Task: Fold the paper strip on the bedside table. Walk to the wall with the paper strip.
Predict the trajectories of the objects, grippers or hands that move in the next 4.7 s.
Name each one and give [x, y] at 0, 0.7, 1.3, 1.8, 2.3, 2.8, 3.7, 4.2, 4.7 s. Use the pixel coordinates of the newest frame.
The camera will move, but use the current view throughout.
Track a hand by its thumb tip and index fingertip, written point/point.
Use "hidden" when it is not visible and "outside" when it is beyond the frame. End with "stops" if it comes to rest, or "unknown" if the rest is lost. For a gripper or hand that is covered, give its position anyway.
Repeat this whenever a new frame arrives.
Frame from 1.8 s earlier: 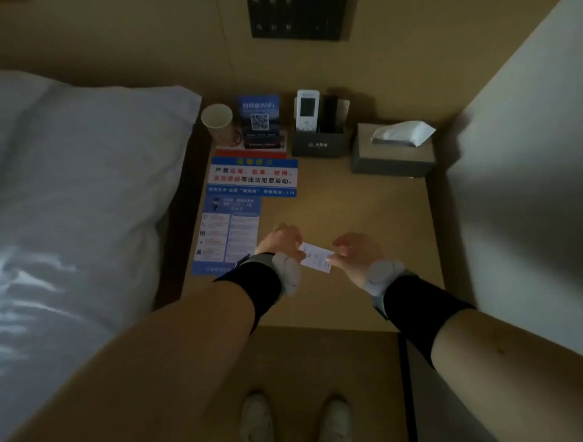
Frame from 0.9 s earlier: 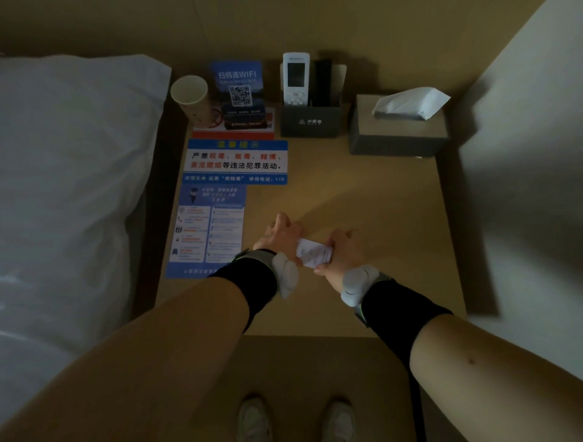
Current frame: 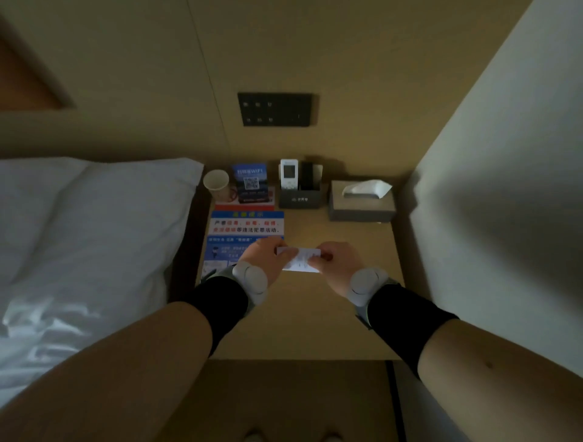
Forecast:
white paper card with blue patterned end: [300, 259] [323, 123] hidden hidden hidden hidden hidden hidden hidden
left hand: [295, 248]/[287, 259] [288, 119]/[292, 149] unknown
right hand: [311, 257]/[314, 264] [354, 114]/[340, 118] unknown

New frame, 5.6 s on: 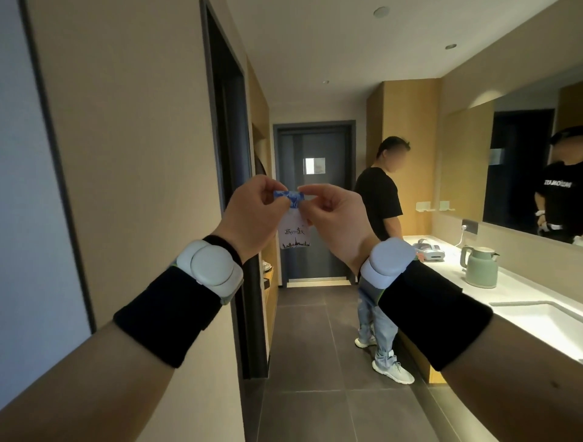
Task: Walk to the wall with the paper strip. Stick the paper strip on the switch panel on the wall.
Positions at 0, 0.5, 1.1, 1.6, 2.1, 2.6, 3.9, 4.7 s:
white paper card with blue patterned end: [292, 220] [323, 209] [317, 204] [273, 204] [252, 208] [243, 212] [221, 233] [218, 240]
left hand: [286, 192]/[284, 189] [321, 195]/[319, 192] [315, 190]/[312, 190] [269, 187]/[269, 192] [246, 195]/[248, 198] [240, 203]/[238, 201] [218, 223]/[215, 225] [218, 236]/[211, 236]
right hand: [302, 199]/[300, 189] [329, 196]/[327, 188] [320, 192]/[315, 184] [277, 192]/[272, 186] [252, 198]/[248, 193] [242, 205]/[242, 202] [218, 227]/[220, 227] [218, 236]/[217, 236]

